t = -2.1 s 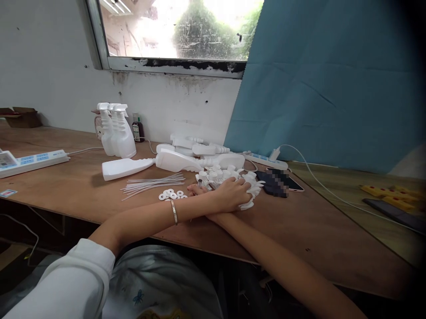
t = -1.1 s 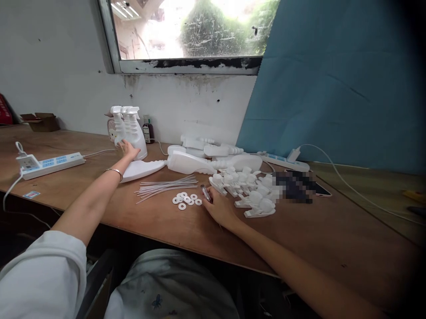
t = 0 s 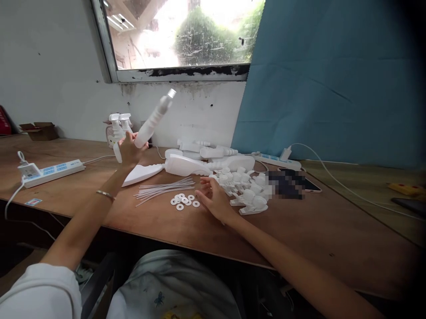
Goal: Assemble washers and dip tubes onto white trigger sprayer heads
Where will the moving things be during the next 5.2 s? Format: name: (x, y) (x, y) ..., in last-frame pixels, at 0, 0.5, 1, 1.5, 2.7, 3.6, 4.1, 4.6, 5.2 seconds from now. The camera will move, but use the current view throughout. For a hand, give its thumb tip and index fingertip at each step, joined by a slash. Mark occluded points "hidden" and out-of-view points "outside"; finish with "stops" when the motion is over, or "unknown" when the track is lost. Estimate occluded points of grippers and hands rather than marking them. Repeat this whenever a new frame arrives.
white plastic spray bottle: (149, 128) (169, 167) (161, 173) (157, 179) (157, 174) (154, 178) (101, 162) (118, 171) (130, 172)
white trigger sprayer head: (169, 97) (217, 182) (210, 187) (206, 190) (203, 191) (203, 190) (206, 189) (203, 191) (202, 193)
thin white dip tube: hidden hidden hidden hidden hidden hidden (175, 169) (173, 182) (171, 183)
metal tweezers: (204, 202) (208, 210) stops
left hand: (147, 143)/(136, 136) (159, 174)/(166, 169) (151, 179)/(147, 158) (150, 189)/(146, 163) (150, 179)/(143, 154) (143, 171)/(138, 160) (84, 159)/(77, 160) (106, 169)/(100, 169) (122, 176)/(110, 166)
right hand: (198, 191)/(201, 180) (208, 180)/(210, 176) (207, 181)/(209, 180) (205, 182)/(206, 183) (202, 184)/(203, 183) (198, 190)/(201, 185) (203, 187)/(207, 182) (202, 188)/(205, 183) (201, 189)/(203, 185)

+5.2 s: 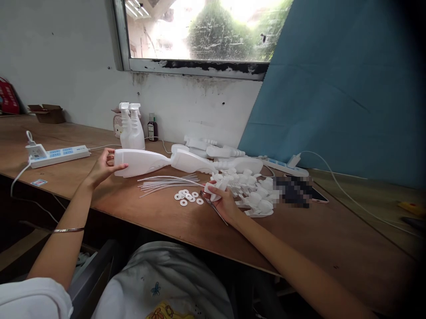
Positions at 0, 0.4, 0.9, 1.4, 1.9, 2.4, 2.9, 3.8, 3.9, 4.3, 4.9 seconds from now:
white trigger sprayer head: (215, 191) (214, 190) (213, 190) (213, 190) (213, 189) (209, 191) (210, 193) (212, 177) (209, 175) (208, 179) (209, 179)
thin white dip tube: (178, 178) (178, 179) hidden hidden hidden (158, 190) (158, 191) hidden hidden hidden hidden
left hand: (129, 165)/(118, 154) (130, 173)/(121, 160) (133, 172)/(126, 159) (134, 160)/(116, 135) (191, 190)/(197, 182) (194, 194)/(194, 194) (193, 195)/(193, 198) (199, 172)/(199, 174) (198, 171)/(197, 171) (197, 178)/(199, 177) (199, 180)/(201, 176)
right hand: (208, 187)/(210, 183) (208, 187)/(210, 183) (208, 188)/(210, 184) (208, 187)/(209, 183) (203, 189)/(205, 186) (198, 195)/(200, 190) (197, 198)/(201, 192) (202, 174)/(203, 173) (200, 174)/(201, 172) (198, 180)/(199, 177) (198, 180)/(198, 178)

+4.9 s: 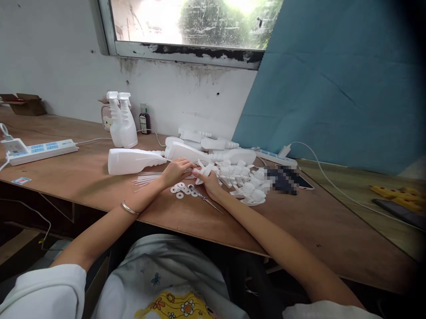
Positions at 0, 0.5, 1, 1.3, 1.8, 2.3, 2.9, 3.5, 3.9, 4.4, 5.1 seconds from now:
white trigger sprayer head: (204, 171) (204, 170) (204, 170) (205, 170) (205, 171) (205, 170) (205, 170) (204, 170) (204, 170) (200, 172) (196, 165)
thin white dip tube: hidden hidden hidden hidden hidden hidden hidden hidden hidden (157, 145) (189, 110)
left hand: (195, 172)/(196, 168) (195, 175)/(195, 170) (195, 175)/(194, 170) (195, 175)/(195, 169) (195, 172)/(190, 169) (194, 172)/(194, 171) (196, 172)/(194, 173) (195, 172)/(192, 171) (193, 169)/(192, 172) (193, 168)/(190, 159) (196, 166)/(194, 160)
right hand: (193, 172)/(194, 170) (193, 174)/(193, 172) (193, 174)/(193, 169) (193, 174)/(194, 170) (194, 171)/(194, 169) (196, 169)/(195, 170) (195, 169)/(195, 170) (196, 169)/(195, 170) (196, 170)/(195, 170) (197, 170)/(196, 167) (207, 164)/(203, 166)

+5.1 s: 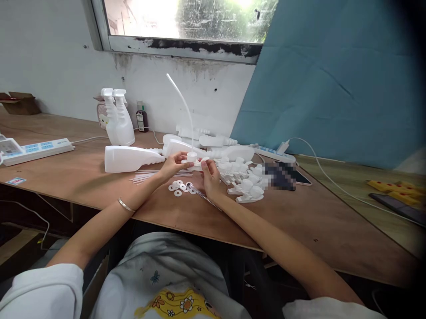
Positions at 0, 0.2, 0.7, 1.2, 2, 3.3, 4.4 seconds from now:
white trigger sprayer head: (194, 162) (192, 164) (181, 173) (184, 177) (185, 181) (186, 181) (184, 185)
thin white dip tube: (186, 106) (213, 113) (226, 128) (240, 144) (234, 139) (224, 144) (196, 163)
left hand: (194, 164)/(192, 158) (189, 158)/(188, 159) (190, 164)/(191, 168) (196, 171)/(200, 172) (195, 176)/(196, 180) (196, 175)/(196, 184) (189, 186)/(193, 190)
right hand: (205, 161)/(201, 163) (209, 159)/(199, 159) (194, 167)/(191, 165) (195, 168)/(196, 171) (195, 168)/(196, 173) (198, 165)/(197, 171) (196, 165)/(198, 168)

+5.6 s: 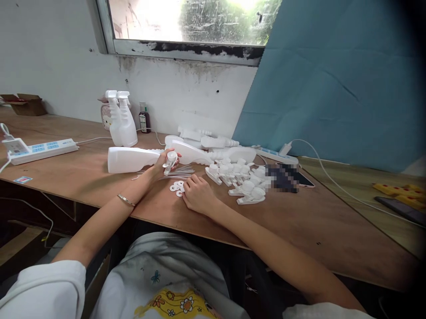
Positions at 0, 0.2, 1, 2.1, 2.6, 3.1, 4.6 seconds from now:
white trigger sprayer head: (170, 161) (171, 165) (174, 173) (176, 173) (176, 174) (175, 174) (176, 169)
metal tweezers: hidden hidden (179, 182) (182, 180) (186, 178) (196, 172) (191, 179)
left hand: (176, 148)/(180, 157) (178, 154)/(180, 156) (184, 165)/(178, 168) (186, 166)/(182, 172) unknown
right hand: (183, 192)/(186, 190) (181, 188)/(184, 189) (183, 200)/(180, 206) (183, 193)/(178, 195) (187, 183)/(183, 185) (195, 173)/(200, 168) (188, 180)/(187, 180)

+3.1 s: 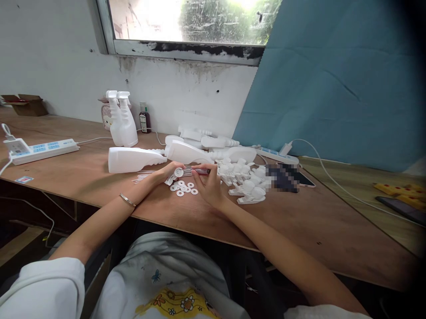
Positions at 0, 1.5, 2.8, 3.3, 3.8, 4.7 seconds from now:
left hand: (185, 168)/(183, 172) (182, 161)/(179, 165) (184, 163)/(182, 166) (182, 162)/(180, 166) (180, 160)/(177, 163) unknown
right hand: (195, 173)/(200, 168) (188, 180)/(187, 180) (195, 169)/(202, 170) (193, 175)/(201, 183) (191, 177)/(196, 183) (190, 179)/(191, 182)

